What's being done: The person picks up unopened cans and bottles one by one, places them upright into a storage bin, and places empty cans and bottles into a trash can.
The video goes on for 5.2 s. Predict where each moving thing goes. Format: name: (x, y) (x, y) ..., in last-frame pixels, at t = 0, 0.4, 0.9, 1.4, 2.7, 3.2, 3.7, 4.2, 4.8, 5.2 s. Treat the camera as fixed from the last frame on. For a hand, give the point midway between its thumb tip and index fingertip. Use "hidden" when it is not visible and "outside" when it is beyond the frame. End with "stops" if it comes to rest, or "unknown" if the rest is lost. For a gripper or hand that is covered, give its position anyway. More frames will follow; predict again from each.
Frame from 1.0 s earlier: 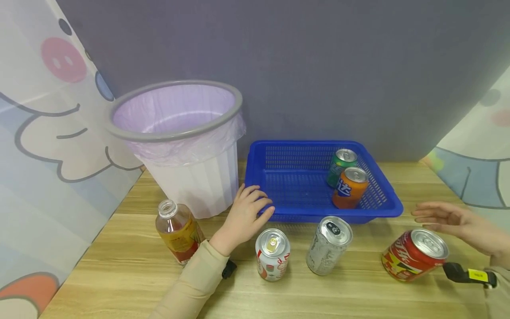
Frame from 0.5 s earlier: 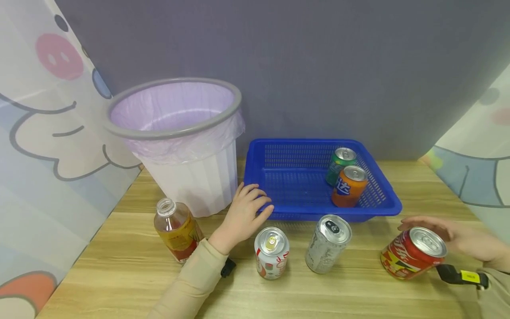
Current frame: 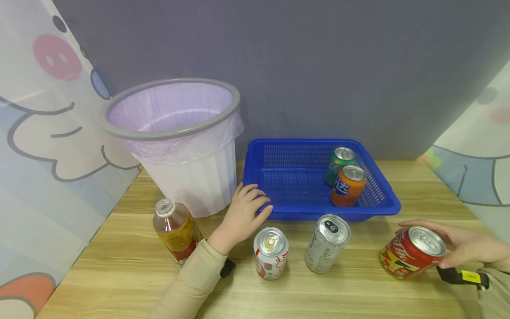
red soda can: (411, 253) (411, 253) (411, 253) (411, 253) (408, 244) (405, 240) (406, 238) (400, 238) (390, 238) (389, 236)
right hand: (424, 244) (421, 244) (418, 251) (418, 253) (414, 243) (412, 240) (412, 238) (405, 238) (396, 238) (394, 234)

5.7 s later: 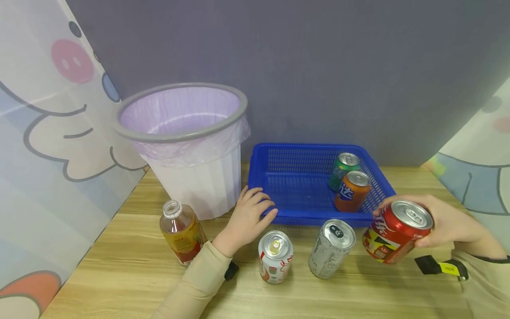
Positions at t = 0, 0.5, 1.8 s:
red soda can: (396, 232) (394, 217) hidden
right hand: (401, 229) (397, 213) unknown

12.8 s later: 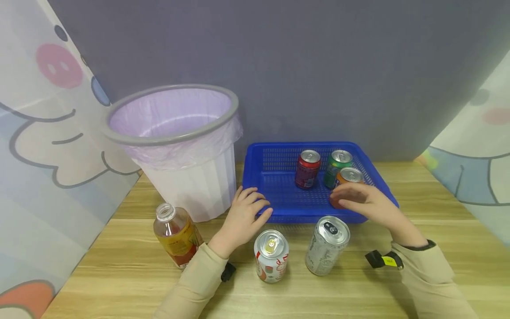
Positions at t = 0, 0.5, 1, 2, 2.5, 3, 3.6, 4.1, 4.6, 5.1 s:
right hand: (341, 200) (350, 213) (346, 225) (330, 239) (326, 243) (325, 244) stops

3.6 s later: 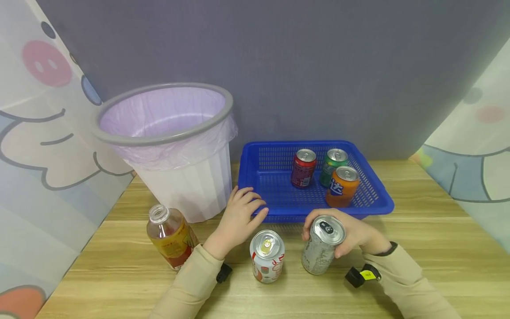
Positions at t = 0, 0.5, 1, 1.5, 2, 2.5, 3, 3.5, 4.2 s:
tall silver can: (323, 245) (322, 245) (323, 246) (322, 246) (324, 243) (328, 235) (331, 223) (333, 206) (333, 190)
right hand: (322, 246) (321, 246) (322, 248) (322, 248) (326, 244) (329, 236) (334, 221) (338, 191) (341, 170)

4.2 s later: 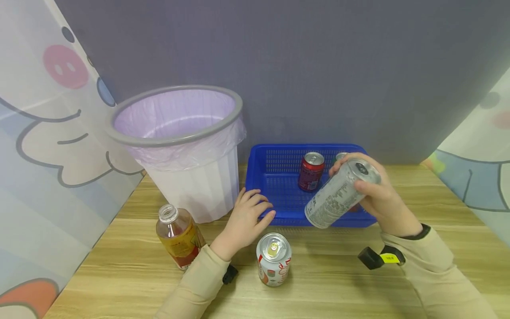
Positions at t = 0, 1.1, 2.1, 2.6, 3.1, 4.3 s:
tall silver can: (341, 194) (337, 183) (328, 189) (325, 191) stops
right hand: (350, 174) (353, 163) (333, 176) (326, 181) (326, 182) (326, 174)

